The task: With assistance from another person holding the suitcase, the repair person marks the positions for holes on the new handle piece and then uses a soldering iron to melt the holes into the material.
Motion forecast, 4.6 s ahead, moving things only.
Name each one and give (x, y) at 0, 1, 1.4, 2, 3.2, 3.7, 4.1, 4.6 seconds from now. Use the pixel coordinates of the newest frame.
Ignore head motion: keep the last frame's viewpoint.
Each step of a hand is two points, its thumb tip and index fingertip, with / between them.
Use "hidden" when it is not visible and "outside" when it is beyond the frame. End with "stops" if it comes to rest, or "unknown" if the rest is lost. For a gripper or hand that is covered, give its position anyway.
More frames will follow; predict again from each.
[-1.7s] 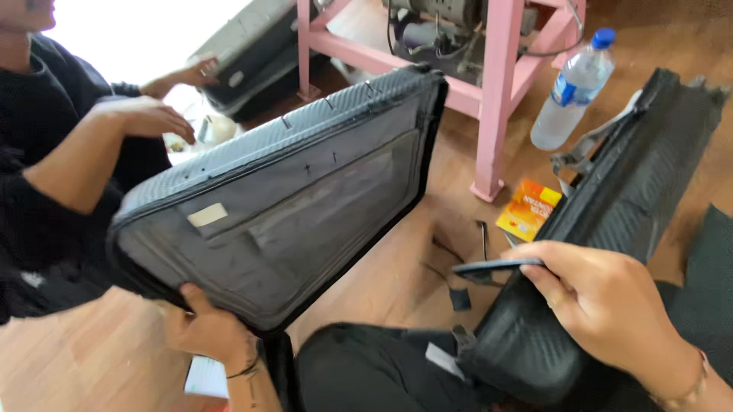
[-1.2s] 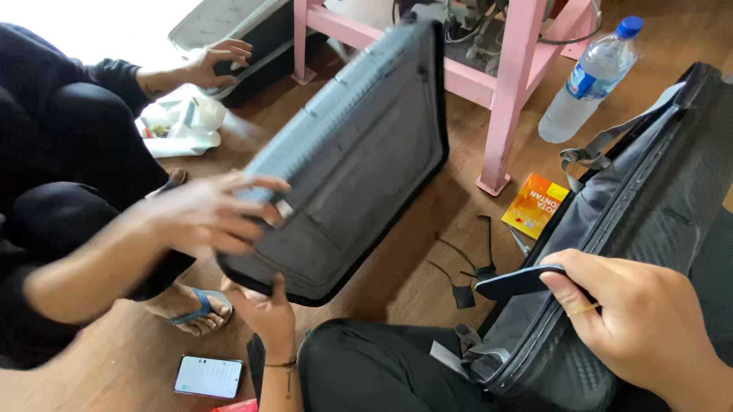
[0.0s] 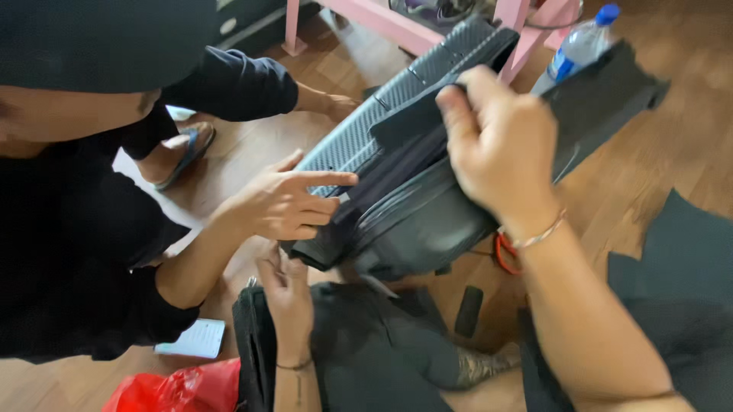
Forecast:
black suitcase half with grey lining and white label: (378, 143) (398, 101) (397, 127) (396, 144) (345, 138) (353, 140) (280, 188) (260, 195)
black suitcase half with inner straps: (504, 172) (466, 152) (466, 164) (450, 181) (433, 178) (432, 179) (448, 199) (485, 205)
black rounded leather handle strip: (415, 116) (337, 151) (681, 66) (636, 65) (532, 70) (551, 94) (605, 101) (645, 120)
left hand: (295, 260)/(281, 240) (347, 235)/(303, 206) (369, 245)/(336, 203) (352, 262)/(323, 220) (315, 271)/(279, 233) (326, 268)/(273, 236) (251, 300)/(209, 297) (231, 307)/(186, 300)
right hand: (446, 92)/(461, 105) (372, 137)/(377, 139) (727, 89)/(683, 109) (625, 70)/(604, 93) (560, 75)/(539, 74) (568, 104)/(551, 102) (579, 124)/(579, 141) (596, 116)/(598, 106)

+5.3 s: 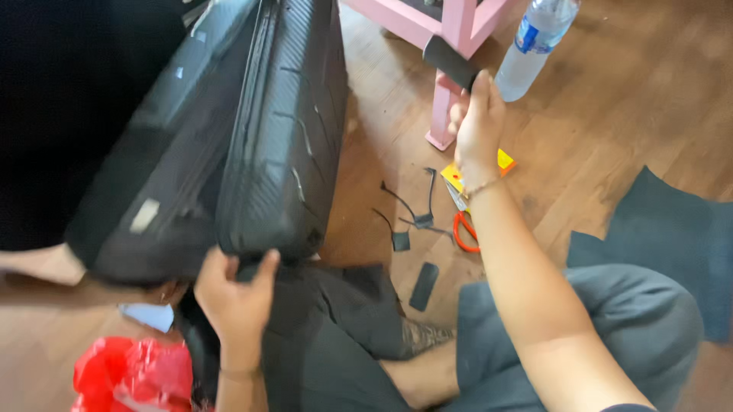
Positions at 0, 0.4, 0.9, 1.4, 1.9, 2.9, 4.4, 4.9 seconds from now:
black suitcase half with grey lining and white label: (166, 154) (192, 154) (185, 152) (172, 98) (206, 105) (184, 114) (195, 123) (188, 117)
black suitcase half with inner straps: (284, 126) (284, 164) (268, 153) (243, 101) (278, 107) (232, 104) (244, 115) (238, 109)
black rounded leather handle strip: (454, 63) (473, 102) (364, 194) (303, 197) (327, 180) (247, 144) (226, 154) (219, 152)
left hand: (274, 253)/(245, 263) (247, 258)/(150, 233) (259, 260)/(178, 203) (231, 205)/(156, 160) (266, 215)/(190, 165) (238, 209)/(157, 161) (250, 207)/(196, 158) (239, 158)/(189, 161)
right hand: (484, 73)/(464, 84) (514, 94)/(510, 111) (385, 180)/(382, 188) (314, 173)/(309, 190) (333, 159)/(323, 157) (264, 148)/(265, 124) (261, 155)/(243, 144) (257, 155)/(234, 146)

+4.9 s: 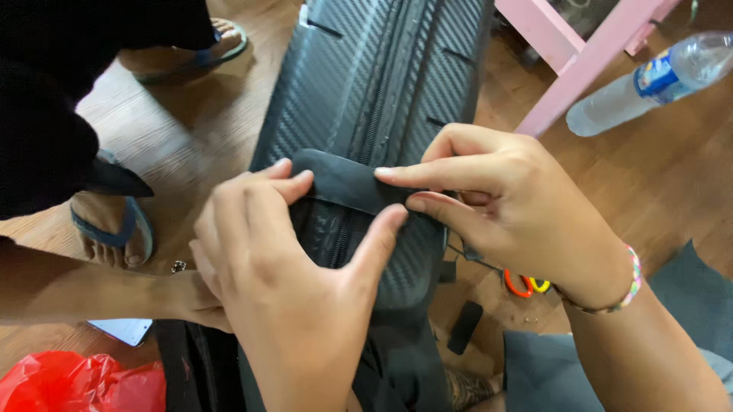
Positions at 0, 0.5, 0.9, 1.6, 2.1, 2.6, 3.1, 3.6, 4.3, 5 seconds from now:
black suitcase half with grey lining and white label: (321, 114) (323, 107) (324, 108) (300, 140) (303, 151) (291, 183) (293, 193) (296, 192) (297, 187) (308, 157)
black suitcase half with inner straps: (424, 126) (427, 124) (426, 119) (401, 150) (407, 166) (385, 185) (390, 187) (393, 186) (400, 181) (407, 170)
thin brass pen refill: hidden hidden hidden (490, 195) (501, 210) (503, 196) (509, 195) (500, 201) (504, 201) (488, 206)
left hand: (396, 206)/(304, 193) (399, 219)/(296, 203) (408, 224)/(301, 202) (299, 185)/(298, 182) (294, 193)/(290, 148) (290, 189)/(305, 175) (290, 200)/(303, 189) (291, 192)/(302, 181) (293, 202)/(304, 191) (297, 186)/(311, 170)
right hand: (412, 199)/(380, 179) (415, 207)/(398, 181) (414, 196)/(403, 164) (409, 217)/(408, 193) (410, 217)/(420, 194) (415, 205)/(427, 187) (420, 203)/(435, 183) (423, 202)/(436, 191) (423, 201)/(432, 173) (411, 213)/(419, 188)

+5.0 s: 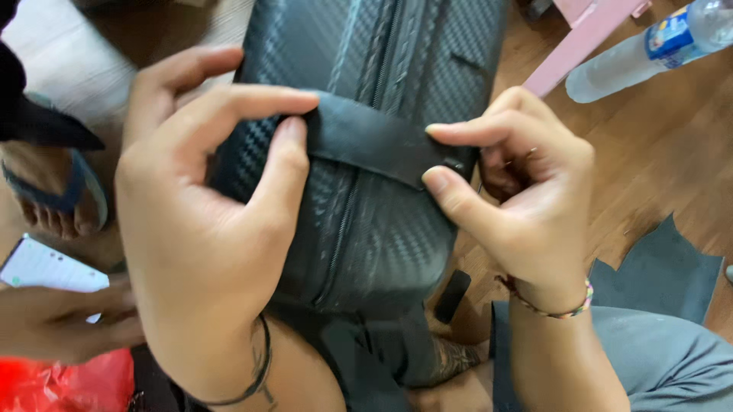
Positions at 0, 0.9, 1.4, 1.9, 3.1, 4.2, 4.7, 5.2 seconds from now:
black suitcase half with grey lining and white label: (304, 80) (319, 33) (307, 59) (311, 66) (319, 48) (320, 50) (323, 49) (324, 41)
black suitcase half with inner straps: (435, 103) (451, 69) (414, 85) (422, 91) (451, 70) stops
black rounded leather handle strip: (372, 140) (365, 141) (393, 135) (380, 132) (368, 141) stops
thin brass pen refill: (523, 157) (533, 144) hidden hidden (553, 96) (543, 99) (542, 97) (532, 99)
left hand: (290, 121)/(308, 99) (399, 176)/(291, 118) (446, 189)/(317, 109) (435, 174)/(302, 105) (407, 174)/(294, 120) (405, 172)/(294, 117) stops
right hand: (427, 166)/(438, 134) (468, 181)/(442, 99) unknown

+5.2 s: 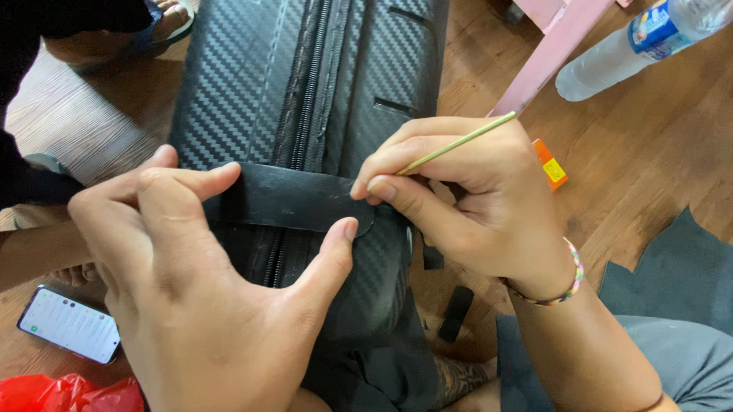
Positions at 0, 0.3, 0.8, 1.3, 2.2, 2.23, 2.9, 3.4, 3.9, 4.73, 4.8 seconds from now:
black suitcase half with grey lining and white label: (240, 114) (234, 109) (247, 107) (246, 111) (245, 110) (246, 111) (244, 111) (229, 101) (226, 96) (216, 106) (214, 107)
black rounded leather handle strip: (295, 200) (289, 202) (298, 202) (297, 201) (297, 201) (298, 202) (299, 204) (283, 213) (281, 207) stops
thin brass pen refill: (441, 152) (464, 148) (448, 204) (441, 201) (443, 200) (443, 199) (475, 156) (257, 94) (266, 108) stops
left hand: (342, 219)/(218, 188) (332, 228)/(213, 183) (341, 226)/(223, 185) (334, 227)/(225, 186) (336, 227)/(225, 186) (337, 227)/(225, 185) (337, 229)/(225, 191) (329, 226)/(202, 186) (332, 224)/(202, 174) stops
right hand: (369, 174)/(366, 197) (401, 168)/(374, 184) (396, 213)/(373, 220) (391, 209)/(373, 223) (385, 207)/(370, 220) (386, 207)/(372, 220) (426, 164)/(400, 174) (221, 152)/(221, 161) stops

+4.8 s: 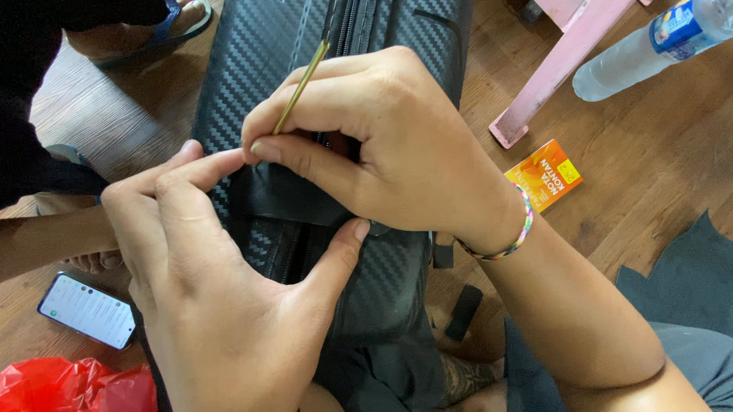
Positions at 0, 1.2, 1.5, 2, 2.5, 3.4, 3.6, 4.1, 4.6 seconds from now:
black suitcase half with grey lining and white label: (246, 97) (250, 104) (249, 103) (248, 102) (262, 93) (275, 98) (284, 88) (263, 97) (282, 84)
black suitcase half with inner straps: (401, 120) (401, 125) (400, 126) (398, 125) (407, 122) (396, 128) (413, 129) (390, 130) (408, 118)
black rounded leather handle strip: (304, 197) (305, 201) (305, 205) (304, 203) (300, 202) (321, 192) (324, 190) (316, 192) (345, 172)
thin brass pen refill: (295, 97) (301, 119) (294, 134) (292, 133) (285, 131) (544, 53) (509, 178) (441, 207) (458, 202)
left hand: (355, 218)/(233, 165) (358, 214)/(233, 168) (352, 219)/(235, 173) (353, 218)/(233, 171) (349, 222)/(228, 171) (361, 221)/(238, 163) (358, 219)/(246, 153) (329, 212)/(223, 160) (347, 251)/(190, 121)
right hand: (256, 141)/(250, 147) (247, 173)/(245, 179) (245, 182)/(242, 191) (245, 179)/(241, 188) (251, 179)/(235, 174) (493, 33)/(450, 15) (461, 167)/(446, 151) (384, 225)/(399, 173) (395, 219)/(418, 159)

